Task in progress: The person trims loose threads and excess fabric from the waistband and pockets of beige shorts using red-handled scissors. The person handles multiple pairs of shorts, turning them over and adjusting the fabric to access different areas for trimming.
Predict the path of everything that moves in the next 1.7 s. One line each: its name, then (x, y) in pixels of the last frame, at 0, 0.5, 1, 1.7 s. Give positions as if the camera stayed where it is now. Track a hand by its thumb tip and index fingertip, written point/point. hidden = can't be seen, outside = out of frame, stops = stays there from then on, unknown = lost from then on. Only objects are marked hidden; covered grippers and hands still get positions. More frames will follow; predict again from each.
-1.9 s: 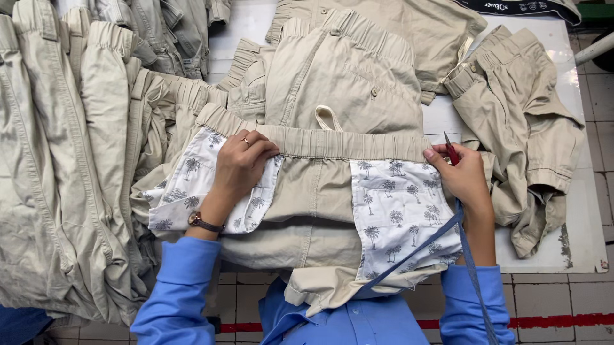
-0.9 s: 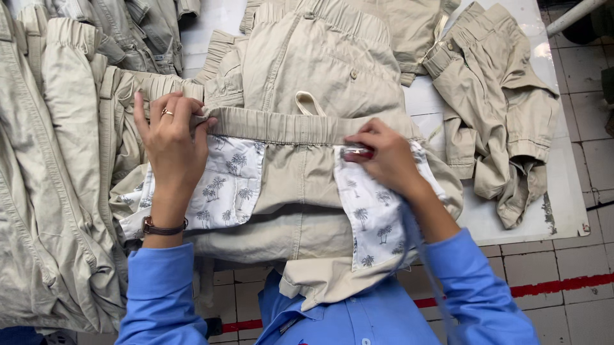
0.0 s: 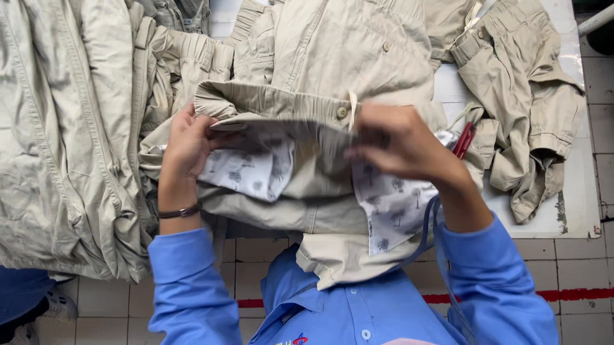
beige shorts with palm-print pockets and drawstring: (312, 172) (426, 167) (356, 145) (291, 152)
left hand: (209, 128)/(199, 108) (315, 192)/(277, 173) (158, 19)/(128, 4) (234, 174)/(234, 119)
right hand: (349, 167)/(357, 156) (239, 119)/(227, 87) unknown

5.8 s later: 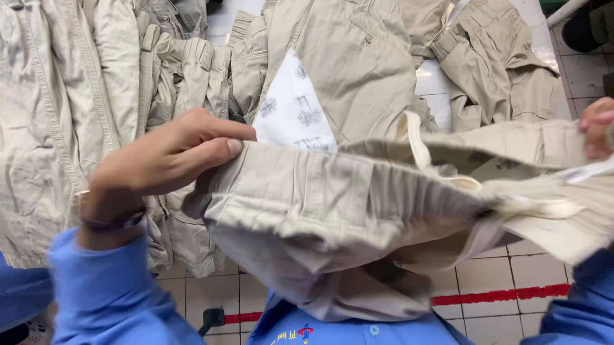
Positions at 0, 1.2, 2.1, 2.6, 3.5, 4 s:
beige shorts with palm-print pockets and drawstring: (369, 211) (358, 256) (346, 165) (346, 157) (350, 154) (346, 158)
left hand: (228, 154)/(247, 162) (143, 266)/(69, 239) (359, 136)/(357, 117) (364, 151)/(356, 119) (344, 135)/(336, 135) (355, 135)/(355, 145)

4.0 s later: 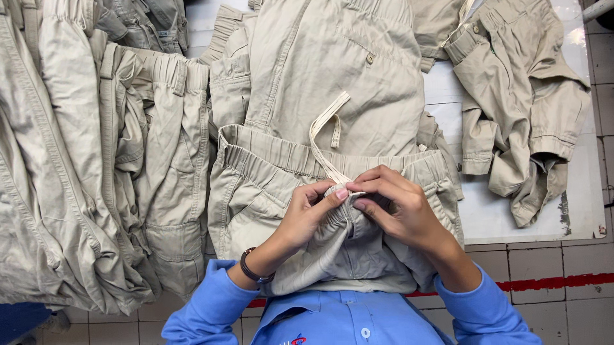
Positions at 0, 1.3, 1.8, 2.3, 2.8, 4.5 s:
beige shorts with palm-print pockets and drawstring: (338, 230) (339, 218) (339, 221) (335, 234) (336, 229) (552, 157)
left hand: (350, 197)/(350, 207) (348, 226)/(334, 203) (355, 246)/(351, 237) (355, 275)/(351, 271) (361, 258)/(349, 267) (331, 225)/(339, 211)
right hand: (354, 204)/(352, 196) (354, 204)/(350, 215) (359, 232)/(362, 241) (368, 265)/(378, 255) (349, 283)/(361, 282) outside/(611, 171)

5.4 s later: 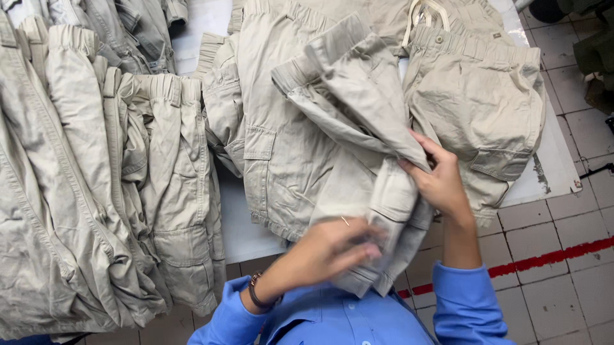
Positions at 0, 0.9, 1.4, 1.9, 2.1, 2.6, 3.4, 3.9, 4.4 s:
beige shorts with green tag: (374, 153) (358, 191) (311, 192) (310, 180) (310, 187) (311, 171) stops
red-handled scissors: hidden hidden hidden (438, 236) (356, 189) (342, 172) (339, 182) (342, 190) (364, 178)
left hand: (365, 243)/(370, 225) (234, 193)/(238, 176) (276, 186)/(272, 173) (315, 165)/(309, 164) (314, 183)/(309, 181) (314, 173)/(308, 176) (316, 170)/(310, 171) (313, 195)/(320, 190) (311, 169)/(296, 169)
right hand: (403, 167)/(406, 135) (491, 200)/(497, 195) (357, 268)/(368, 279) (438, 245)/(431, 234) (345, 195)/(340, 189) (318, 180)/(323, 180) (319, 179)/(322, 182) (327, 195)/(332, 210) (365, 189)/(361, 173)

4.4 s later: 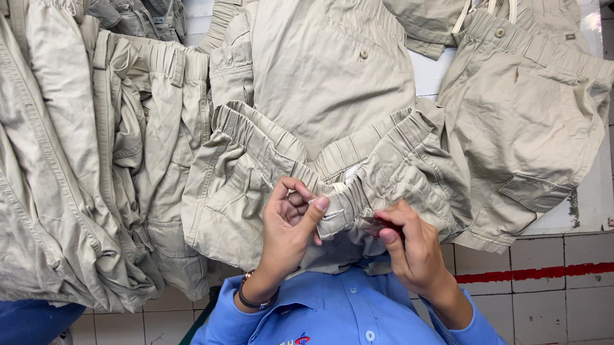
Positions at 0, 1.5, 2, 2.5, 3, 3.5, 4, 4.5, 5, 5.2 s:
beige shorts with green tag: (326, 194) (320, 199) (320, 193) stops
red-handled scissors: (386, 224) (369, 222) (362, 217) (396, 209) (390, 239) (376, 217) (365, 228) stops
left hand: (327, 206)/(309, 201) (339, 205)/(317, 183) (330, 194)/(312, 178) (326, 206)/(314, 209) (334, 239)/(326, 231) (339, 240)/(328, 236) (337, 238)/(317, 234) (336, 237)/(311, 237) stops
right hand: (385, 240)/(384, 214) (361, 234)/(367, 213) (356, 224)/(362, 204) (368, 199)/(364, 190) (352, 266)/(362, 219) (351, 236)/(359, 213) (349, 246)/(354, 219) (349, 237)/(357, 217) stops

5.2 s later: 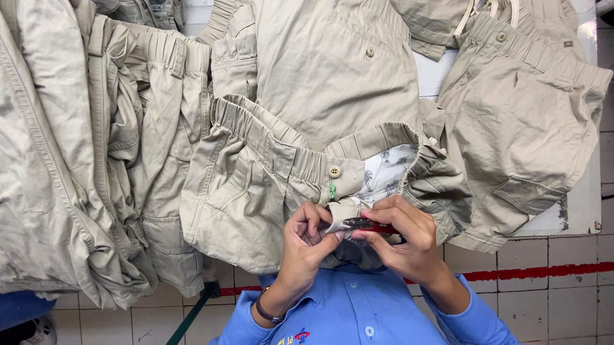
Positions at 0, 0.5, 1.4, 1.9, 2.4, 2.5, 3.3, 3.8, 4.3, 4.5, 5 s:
beige shorts with green tag: (324, 190) (323, 190) (322, 194) (320, 198) (322, 199) (321, 199) (321, 200) (323, 200) (324, 201) (327, 202) (330, 214)
red-handled scissors: (372, 226) (375, 223) (385, 209) (398, 259) (380, 235) (378, 235) (387, 227) (373, 236) (370, 235) (368, 232) (469, 152)
left hand: (343, 237)/(313, 238) (344, 238)/(314, 240) (336, 228)/(319, 209) (323, 249)/(321, 252) (337, 252)/(325, 266) (337, 248)/(326, 264) (335, 240)/(306, 220) (344, 253)/(296, 238) (320, 246)/(316, 259) (322, 243)/(321, 258) (229, 154)/(199, 123)
right hand: (355, 237)/(366, 216) (358, 232)/(369, 214) (351, 209)/(354, 205) (360, 255)/(355, 241) (361, 255)/(372, 233) (359, 248)/(370, 230) (355, 232)/(357, 226) (359, 250)/(369, 223) (356, 247)/(362, 225) (354, 246)/(361, 226) (433, 153)/(455, 123)

